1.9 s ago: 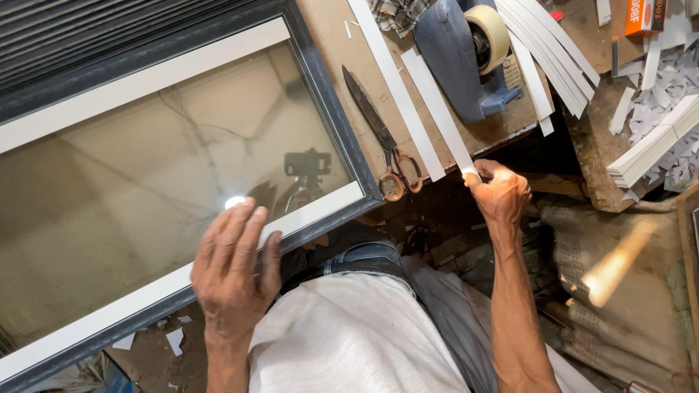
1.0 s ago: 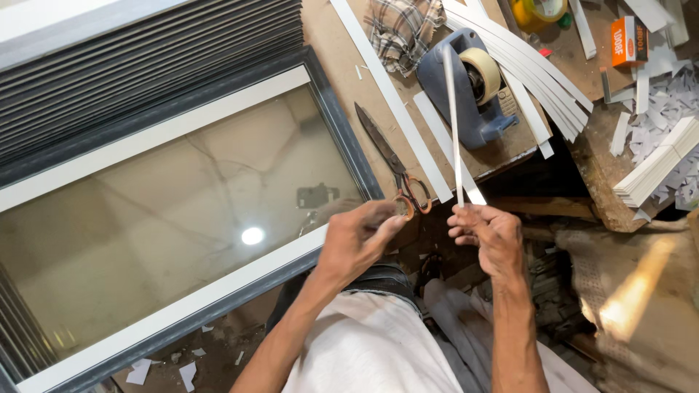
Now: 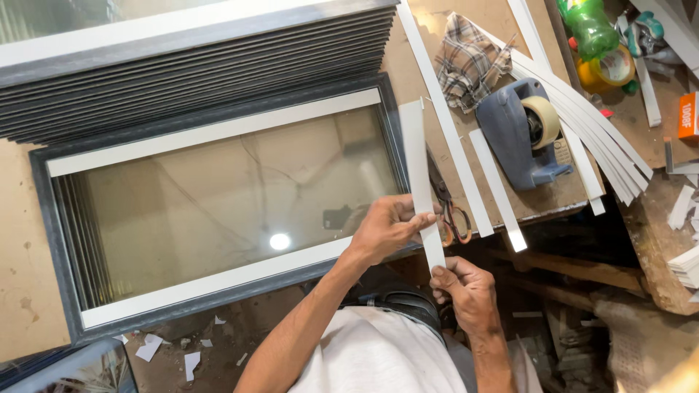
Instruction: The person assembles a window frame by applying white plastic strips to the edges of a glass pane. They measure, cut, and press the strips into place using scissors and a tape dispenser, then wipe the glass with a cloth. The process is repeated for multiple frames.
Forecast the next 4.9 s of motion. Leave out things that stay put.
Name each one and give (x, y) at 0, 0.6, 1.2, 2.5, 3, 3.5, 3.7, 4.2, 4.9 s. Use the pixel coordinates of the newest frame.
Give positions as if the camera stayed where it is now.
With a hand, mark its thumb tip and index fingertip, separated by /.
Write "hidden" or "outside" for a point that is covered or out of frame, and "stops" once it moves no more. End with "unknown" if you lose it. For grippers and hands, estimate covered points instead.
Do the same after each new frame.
short white plastic strip: (422, 188) (402, 164) (384, 168) stops
short white plastic strip: (497, 190) (497, 190) (507, 188) (523, 147) (88, 224) outside outside (43, 271) (43, 271)
left hand: (433, 212)/(438, 205) (397, 172)/(385, 129) (395, 183)/(391, 137) (450, 244)/(437, 204) (175, 255)/(154, 243) (78, 278)/(58, 279) (76, 256)/(53, 255) (122, 187)/(93, 182) (313, 240)/(311, 223)
right hand: (435, 265)/(433, 272) (407, 220)/(409, 234) (519, 243)/(525, 246) (475, 243)/(476, 247) (278, 307)/(270, 273) (310, 282)/(306, 256) (338, 274)/(337, 247) (483, 244)/(494, 230) (555, 184)/(570, 172)

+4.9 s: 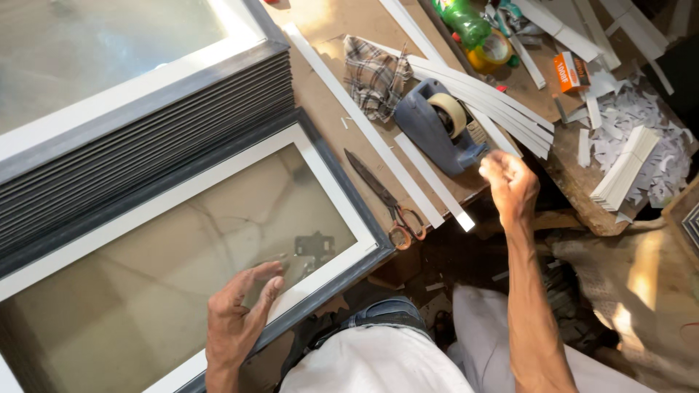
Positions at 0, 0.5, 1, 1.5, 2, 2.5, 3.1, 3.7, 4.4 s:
piece of clear tape: hidden hidden hidden hidden hidden (462, 176) (446, 181) (320, 213) (305, 132)
left hand: (281, 280)/(275, 265) (290, 300)/(292, 288) (274, 299)/(281, 292) (272, 305)/(278, 297) (292, 302)/(297, 295) (318, 294)/(322, 285) (401, 247)/(397, 228) (314, 221)/(310, 223) (290, 183)/(270, 157)
right hand: (479, 168)/(488, 155) (469, 195)/(465, 179) (462, 171)/(459, 170) (476, 177)/(473, 174) (470, 186)/(468, 184) (464, 184)/(460, 185) (503, 189)/(480, 193) (347, 209)/(337, 190) (311, 128)/(310, 122)

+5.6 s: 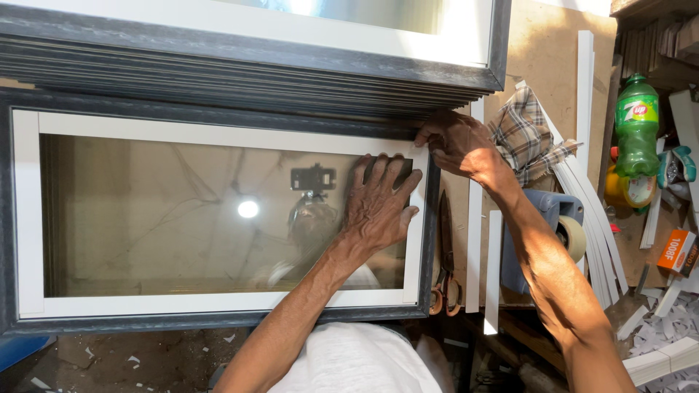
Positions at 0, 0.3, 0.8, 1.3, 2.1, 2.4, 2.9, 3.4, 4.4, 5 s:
piece of clear tape: hidden hidden hidden hidden hidden hidden (551, 299) (576, 324) (428, 341) (414, 349)
left hand: (416, 213)/(417, 172) (417, 217)/(409, 163) (418, 220)/(411, 163) (419, 226)/(415, 156) (405, 234)/(414, 150) (441, 255)/(455, 192) (454, 319)/(469, 294) (493, 358)/(513, 333) (427, 349)/(423, 344) (363, 325)/(390, 309)
right hand: (442, 144)/(421, 139) (435, 151)/(418, 142) (436, 145)/(426, 140) (513, 261)/(519, 236) (574, 290)/(560, 283) (549, 292)/(545, 291) (552, 309)/(553, 310) (585, 353)/(574, 337) (429, 351)/(434, 335) (420, 373)/(416, 358)

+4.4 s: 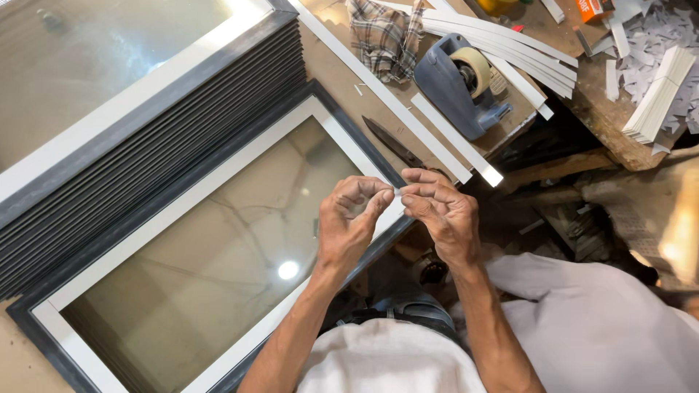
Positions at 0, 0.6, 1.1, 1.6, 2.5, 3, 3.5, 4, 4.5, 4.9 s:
piece of clear tape: (398, 193) (420, 226) (398, 233) (397, 233) hidden hidden hidden hidden hidden hidden
piece of clear tape: hidden hidden hidden hidden hidden hidden hidden (492, 127) (422, 141) (216, 266)
left hand: (392, 193)/(390, 194) (366, 234)/(377, 207) (369, 242)/(382, 208) (357, 236)/(394, 227) (390, 215)/(386, 206) (397, 214)/(376, 189) (414, 216)/(398, 186) (412, 224)/(402, 194) (396, 196)/(380, 173) (216, 282)/(201, 284)
right hand: (409, 203)/(407, 190) (436, 239)/(428, 232) (408, 253)/(399, 241) (413, 250)/(401, 240) (468, 264)/(465, 251) (517, 114)/(508, 109) (499, 115)/(499, 114) (499, 124)/(501, 105) (484, 150)/(453, 159) (256, 248)/(240, 254)

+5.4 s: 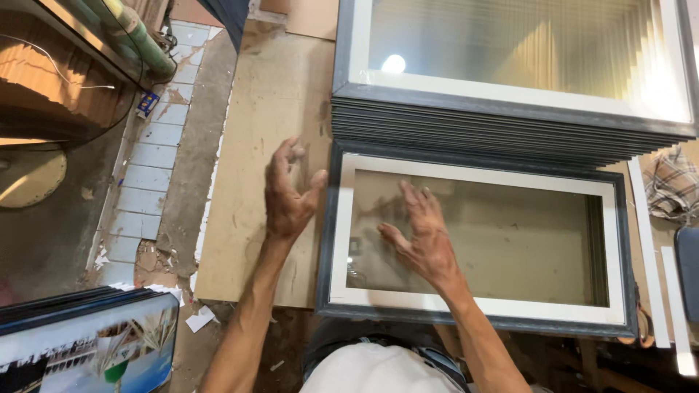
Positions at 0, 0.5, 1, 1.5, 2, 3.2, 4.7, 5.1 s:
piece of clear tape: (301, 153) (346, 158) (358, 158) (354, 158) (357, 159) (354, 164) hidden hidden
left hand: (325, 174)/(295, 139) (341, 161)/(339, 158) (349, 154)/(357, 154) (343, 148)/(355, 148) (344, 148)/(352, 151) (349, 174)/(357, 158) (426, 237)/(424, 209) (558, 342)/(565, 314)
right hand: (384, 230)/(408, 184) (341, 215)/(350, 178) (339, 217)/(348, 180) (337, 220)/(347, 180) (338, 221)/(349, 182) (336, 223)/(346, 180) outside outside

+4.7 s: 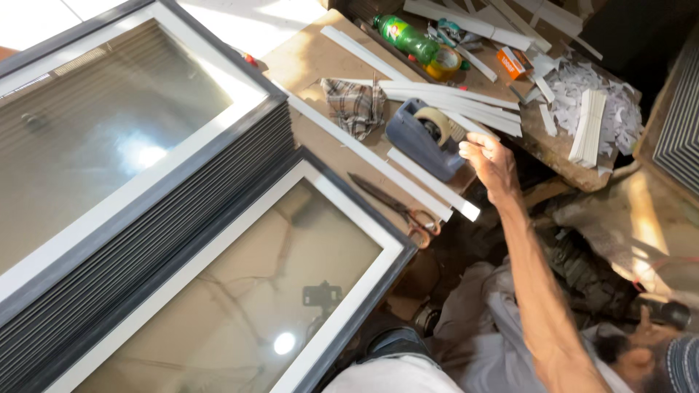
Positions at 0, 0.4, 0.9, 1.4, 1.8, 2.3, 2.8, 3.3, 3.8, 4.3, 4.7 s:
piece of clear tape: hidden hidden (464, 152) (460, 143) (313, 269) outside outside outside outside stops
left hand: (166, 363)/(134, 349) (332, 320)/(311, 301) (395, 282)/(376, 259) (413, 273)/(402, 255) (322, 273)/(301, 262) outside outside outside outside outside outside
right hand: (455, 152)/(457, 141) (457, 146)/(454, 148) (468, 155)/(466, 151) (476, 151)/(464, 147) (357, 229)/(318, 250) outside outside outside outside outside outside

